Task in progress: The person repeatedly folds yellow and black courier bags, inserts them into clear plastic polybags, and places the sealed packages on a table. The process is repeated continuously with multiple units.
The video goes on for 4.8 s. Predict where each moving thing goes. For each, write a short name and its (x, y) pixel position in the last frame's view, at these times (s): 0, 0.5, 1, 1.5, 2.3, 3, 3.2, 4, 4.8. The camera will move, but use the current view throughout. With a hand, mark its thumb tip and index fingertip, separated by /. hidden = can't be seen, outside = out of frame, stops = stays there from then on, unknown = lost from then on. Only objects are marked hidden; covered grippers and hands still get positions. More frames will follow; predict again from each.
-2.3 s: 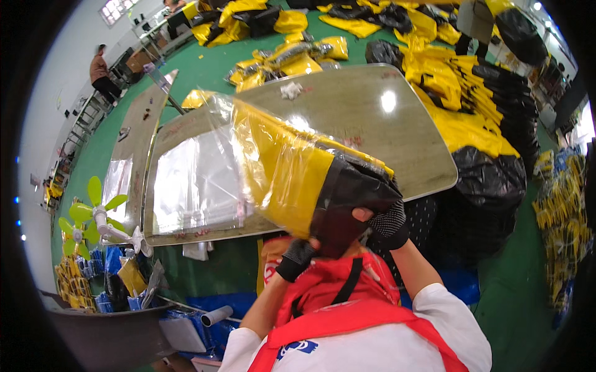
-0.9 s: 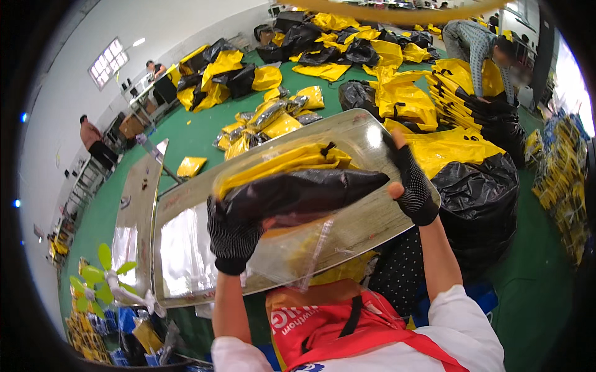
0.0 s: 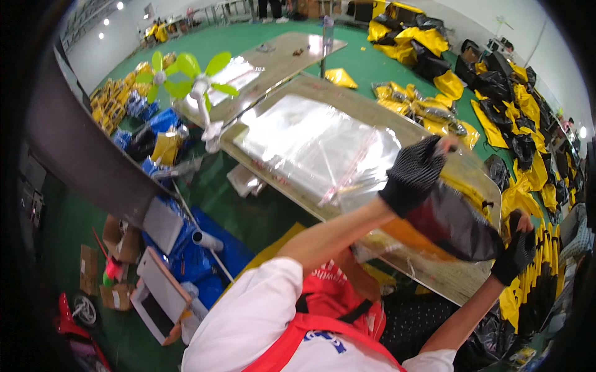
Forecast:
yellow and black courier bag: (447, 219) (448, 269) (374, 254) (380, 245) (372, 249) (380, 234) (383, 239) (407, 246) (477, 117)
clear plastic polybag: (442, 214) (451, 247) (380, 244) (384, 238) (382, 233) (386, 221) (391, 225) (410, 241) (476, 114)
thin clear peel-off strip: hidden hidden hidden hidden hidden hidden (482, 193) (472, 216) (472, 216)
left hand: (448, 152)/(453, 145) (414, 165)/(408, 181) (343, 188)/(349, 193) (354, 185)/(349, 187) (362, 172)/(363, 175) (362, 164)/(363, 168) (355, 158)/(361, 170) (352, 183)/(373, 180) (409, 124)/(413, 129)
right hand: (522, 225)/(524, 217) (538, 262)/(537, 255) (413, 240)/(405, 233) (415, 224)/(415, 225) (424, 210)/(424, 212) (374, 162)/(377, 158) (513, 175)/(509, 177) (397, 250)/(402, 231) (502, 301)/(504, 306)

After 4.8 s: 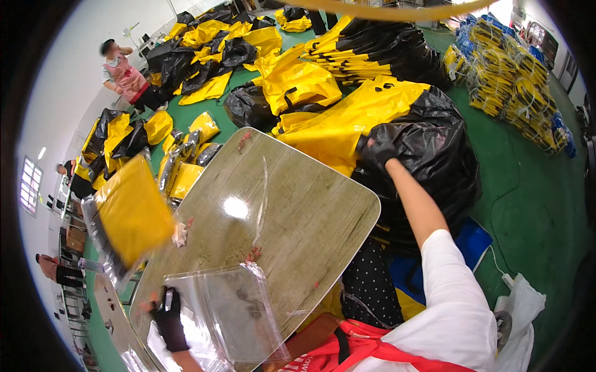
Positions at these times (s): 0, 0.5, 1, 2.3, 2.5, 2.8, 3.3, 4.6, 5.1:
yellow and black courier bag: (128, 216) hidden hidden (168, 187) stops
clear plastic polybag: (126, 219) hidden hidden (168, 187) stops
yellow and black courier bag: (382, 130) (292, 269) (234, 292) (240, 352) (252, 349) outside (246, 356) (216, 348) (236, 321)
left hand: (149, 303)/(154, 292) (150, 248)/(175, 244) (165, 336)/(160, 332) (238, 313)/(223, 298) (205, 361)/(192, 351) (176, 368)/(156, 350) (276, 333)/(263, 313) outside (231, 336)/(211, 326)
right hand: (368, 137)/(374, 131) (368, 349)/(359, 347) (371, 204)/(371, 191) (354, 257)/(341, 261) (354, 260)/(333, 262) (316, 271)/(295, 244) (348, 314)/(328, 310) (270, 252)/(281, 238) (277, 254)/(281, 231)

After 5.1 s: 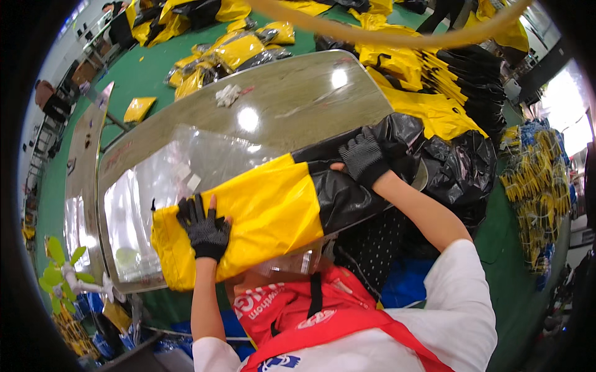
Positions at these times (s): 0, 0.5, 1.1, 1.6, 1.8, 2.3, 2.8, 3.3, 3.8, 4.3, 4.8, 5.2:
yellow and black courier bag: (293, 200) (294, 197) (243, 214) (243, 215) (233, 221) (292, 198) (295, 201) (362, 137) (378, 180) (369, 216) (281, 277) (271, 288)
clear plastic polybag: hidden hidden hidden hidden hidden (247, 199) (247, 199) (247, 199) (247, 199) (255, 212) (249, 217) (229, 218)
left hand: (223, 220)/(211, 198) (351, 191)/(342, 155) (286, 202)/(280, 177) (163, 237)/(165, 237) (152, 250)/(153, 233) (329, 180)/(325, 153) (292, 174)/(286, 145) (384, 197)/(362, 159) (331, 211)/(314, 186) (280, 225)/(279, 210) (252, 256)/(256, 238) (241, 277)/(240, 261)
right hand: (333, 167)/(348, 151) (368, 158)/(384, 157) (307, 220)/(286, 204) (242, 226)/(235, 198) (238, 225)/(229, 202) (259, 230)/(258, 209) (323, 218)/(328, 187) (376, 198)/(373, 183) (416, 207)/(410, 194) (419, 206)/(405, 196) (328, 295)/(318, 267) (273, 212)/(278, 211)

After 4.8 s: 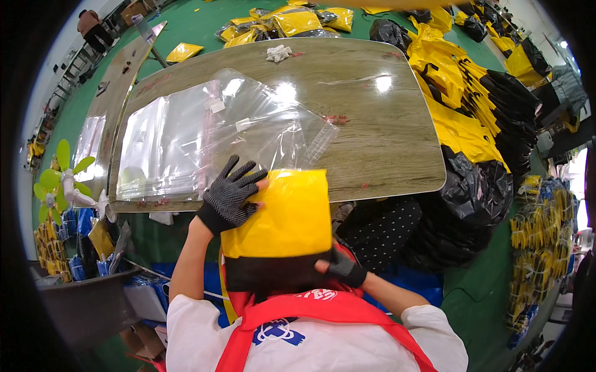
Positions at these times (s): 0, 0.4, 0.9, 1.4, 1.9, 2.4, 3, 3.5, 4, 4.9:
yellow and black courier bag: (277, 231) (265, 237) (261, 234) (266, 234) (284, 240) (279, 237) (275, 239) (273, 245) (263, 243) (273, 169)
clear plastic polybag: (270, 144) (250, 141) (244, 138) (251, 147) (257, 158) (239, 173) (259, 199) (236, 211) (225, 217) (201, 186)
left hand: (256, 200)/(265, 182) (239, 218)/(243, 200) (229, 219)/(200, 190) (228, 230)/(230, 224) (242, 254)/(238, 244) (249, 250)/(247, 225) (239, 236)/(233, 212) (254, 280)/(238, 252) (225, 251)/(225, 230) (281, 245)/(273, 231)
right hand: (319, 263)/(317, 234) (289, 165)/(293, 168) (303, 189)/(307, 190) (305, 219)/(313, 216) (336, 248)/(336, 252) (325, 266)/(320, 239) (310, 260)/(311, 237) (306, 283)/(310, 243) (299, 258)/(298, 233) (318, 199)/(328, 158)

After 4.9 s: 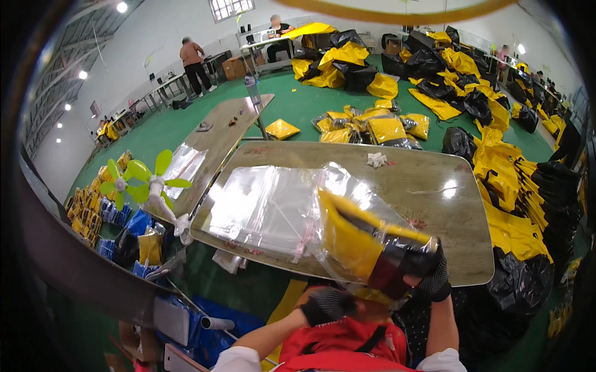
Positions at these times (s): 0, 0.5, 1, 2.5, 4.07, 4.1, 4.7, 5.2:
yellow and black courier bag: (372, 251) (377, 242) (396, 222) (410, 246) (375, 297) (360, 301) (347, 295) (350, 289)
clear plastic polybag: (359, 242) (369, 237) (388, 202) (401, 242) (382, 273) (367, 270) (351, 278) (353, 273)
left hand: (357, 312)/(353, 300) (417, 290)/(429, 256) (373, 272)/(371, 263) (405, 284)/(427, 249) (235, 198)/(253, 197) (242, 202)/(256, 201) (319, 208)/(326, 212) (318, 209)/(324, 214)
right hand: (404, 276)/(415, 249) (406, 271)/(412, 249) (441, 245)/(444, 234) (422, 281)/(443, 260) (487, 254)/(481, 240) (467, 241)/(458, 235) (333, 215)/(334, 214) (406, 157)/(410, 157)

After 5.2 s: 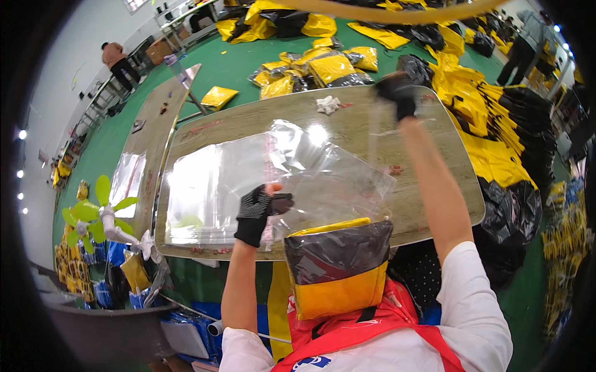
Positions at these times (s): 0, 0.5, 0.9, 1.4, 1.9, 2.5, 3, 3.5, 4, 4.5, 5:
yellow and black courier bag: (338, 268) (341, 257) (352, 269) (321, 236) hidden hidden hidden hidden hidden hidden hidden
clear plastic polybag: (335, 249) (340, 244) (352, 261) (321, 229) hidden hidden hidden hidden hidden hidden hidden
yellow and black courier bag: (498, 181) (498, 181) (498, 181) (496, 183) (513, 154) (462, 223) (433, 197) (336, 198) (343, 183) (352, 184) (334, 239)
thin clear peel-off strip: (374, 135) (382, 149) (382, 149) (382, 149) hidden hidden hidden hidden hidden hidden hidden
left hand: (273, 187)/(282, 189) (274, 228)/(277, 216) (293, 232)/(290, 205) (299, 191)/(300, 182) (337, 166)/(347, 173) (380, 164)/(375, 159) (262, 140)/(258, 130) (200, 224)/(182, 211) (322, 221)/(319, 192) (345, 224)/(341, 192) (326, 193)/(328, 167)
right hand: (365, 98)/(369, 98) (397, 193)/(383, 194) (369, 233)/(365, 212) (480, 211)/(484, 207) (519, 171)/(517, 161) (401, 288)/(403, 276) (438, 230)/(448, 210) (449, 153)/(460, 150) (437, 136)/(440, 121) (402, 86)/(415, 55) (411, 272)/(400, 259)

